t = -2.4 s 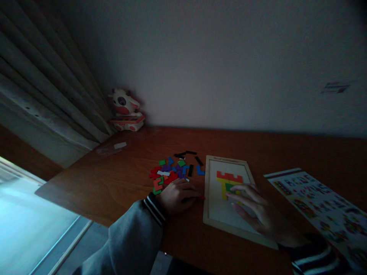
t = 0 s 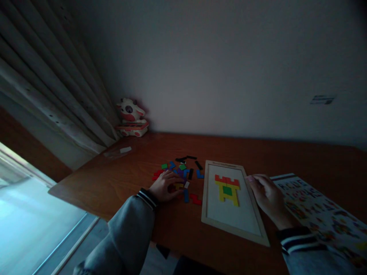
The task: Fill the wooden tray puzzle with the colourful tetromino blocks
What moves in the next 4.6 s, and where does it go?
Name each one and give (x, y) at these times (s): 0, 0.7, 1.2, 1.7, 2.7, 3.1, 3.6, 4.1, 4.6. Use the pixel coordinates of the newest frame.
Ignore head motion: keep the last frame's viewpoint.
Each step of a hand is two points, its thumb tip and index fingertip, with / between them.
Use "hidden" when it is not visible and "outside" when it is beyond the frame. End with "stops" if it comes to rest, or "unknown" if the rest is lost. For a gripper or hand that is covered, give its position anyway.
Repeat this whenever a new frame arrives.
purple L-shaped block: hidden hidden hidden hidden (225, 200) (227, 210) (230, 205) (227, 201) (227, 201)
left hand: (183, 191)/(185, 181) (183, 180)/(187, 176) (183, 176)/(184, 172) (191, 177)/(194, 175) (222, 203)/(224, 199) (226, 215)/(228, 209) (228, 228)/(233, 216) (228, 219)/(232, 209) (187, 187)/(193, 183)
right hand: (251, 180)/(248, 180) (248, 170)/(246, 171) (249, 168)/(247, 170) (250, 169)/(247, 170) (227, 199)/(227, 198) (236, 187)/(231, 185) (237, 183)/(231, 183) stops

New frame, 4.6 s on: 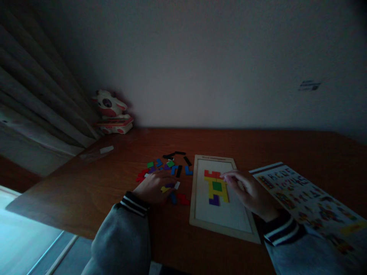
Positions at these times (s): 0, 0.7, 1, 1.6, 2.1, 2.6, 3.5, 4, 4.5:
purple L-shaped block: (170, 186) (202, 179) (218, 174) (225, 197) (220, 203) (220, 202) (219, 201) (223, 202) (223, 202)
left hand: (173, 188)/(179, 183) (197, 182)/(202, 178) (215, 177)/(213, 170) (214, 204)/(219, 200) (214, 211)/(217, 206) (214, 208)/(218, 205) (214, 205)/(217, 204) (196, 184)/(199, 181) (160, 183)/(162, 177)
right hand: (227, 179)/(221, 179) (225, 179)/(221, 178) (222, 182)/(220, 178) (232, 204)/(226, 197) (229, 211)/(222, 208) (228, 210)/(221, 207) (227, 207)/(220, 200) (237, 199)/(229, 193) (238, 199)/(231, 193)

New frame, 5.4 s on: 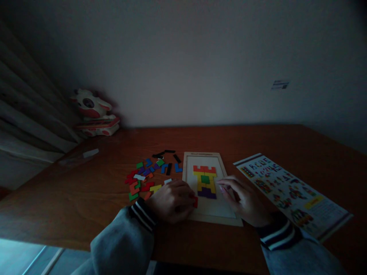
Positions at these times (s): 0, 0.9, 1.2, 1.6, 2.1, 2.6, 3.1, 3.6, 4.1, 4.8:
red Z-shaped block: (174, 196) (174, 196) (174, 196) (174, 196) (174, 196) (174, 196) (174, 196) (175, 195) (182, 192) (225, 193)
left hand: (193, 210)/(197, 206) (199, 206)/(195, 195) (190, 205)/(197, 196) (192, 208)/(200, 203) (193, 210)/(201, 206) (166, 188)/(171, 186) (163, 202)/(168, 193) (174, 200)/(178, 191) (180, 197)/(181, 195) (193, 194)/(198, 192)

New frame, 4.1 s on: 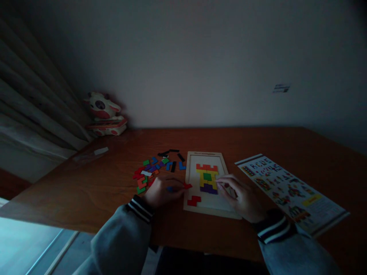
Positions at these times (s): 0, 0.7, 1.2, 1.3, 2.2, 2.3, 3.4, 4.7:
red Z-shaped block: (186, 186) (226, 188) (224, 203) (224, 205) (228, 192) (227, 190) (227, 205) (228, 208)
left hand: (184, 191)/(185, 189) (197, 188)/(201, 186) (191, 190)/(194, 190) (191, 190)/(193, 190) (192, 193)/(194, 194) (192, 194)/(194, 195) (194, 202)/(194, 198) (154, 185)/(159, 178)
right hand: (220, 188)/(215, 183) (227, 186)/(221, 182) (223, 202)/(219, 202) (223, 203)/(219, 203) (227, 199)/(225, 191) (229, 195)/(226, 191) (224, 201)/(223, 200) (228, 196)/(226, 198)

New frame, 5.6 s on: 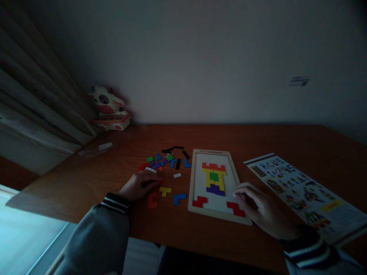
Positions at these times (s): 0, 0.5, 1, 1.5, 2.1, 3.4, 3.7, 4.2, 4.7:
red Z-shaped block: (154, 181) (152, 182) (157, 180) (210, 179) (212, 197) (206, 198) stops
left hand: (157, 183)/(161, 180) (156, 184)/(160, 176) (158, 180)/(165, 173) (206, 183)/(206, 179) (200, 191)/(201, 180) (201, 209)/(204, 202) (200, 207)/(206, 200) stops
right hand: (237, 198)/(234, 198) (237, 198)/(234, 198) (238, 197)/(235, 198) (217, 190)/(215, 179) (217, 204)/(211, 192) (216, 206)/(207, 197) (218, 205)/(209, 199) (217, 204)/(208, 190) (216, 209)/(207, 202)

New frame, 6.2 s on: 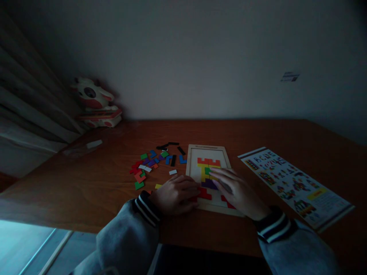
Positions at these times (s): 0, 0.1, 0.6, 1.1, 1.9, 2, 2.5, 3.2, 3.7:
red Z-shaped block: (136, 167) (136, 167) (136, 167) (133, 167) (135, 158) (150, 161) (215, 181) (221, 188) (217, 187)
left hand: (198, 206)/(204, 193) (199, 207)/(205, 194) (168, 187)/(172, 181) (138, 168)/(141, 162) (145, 160)/(142, 157) (156, 163)/(154, 159) (215, 187)/(213, 182) (203, 208)/(210, 201) (203, 208)/(209, 202)
right hand: (215, 182)/(207, 174) (212, 180)/(204, 172) (223, 178)/(217, 172) (222, 178)/(217, 172) (222, 177)/(217, 172) (221, 177)/(217, 173) (220, 185)/(217, 184) (223, 190)/(217, 188) (225, 189)/(220, 185)

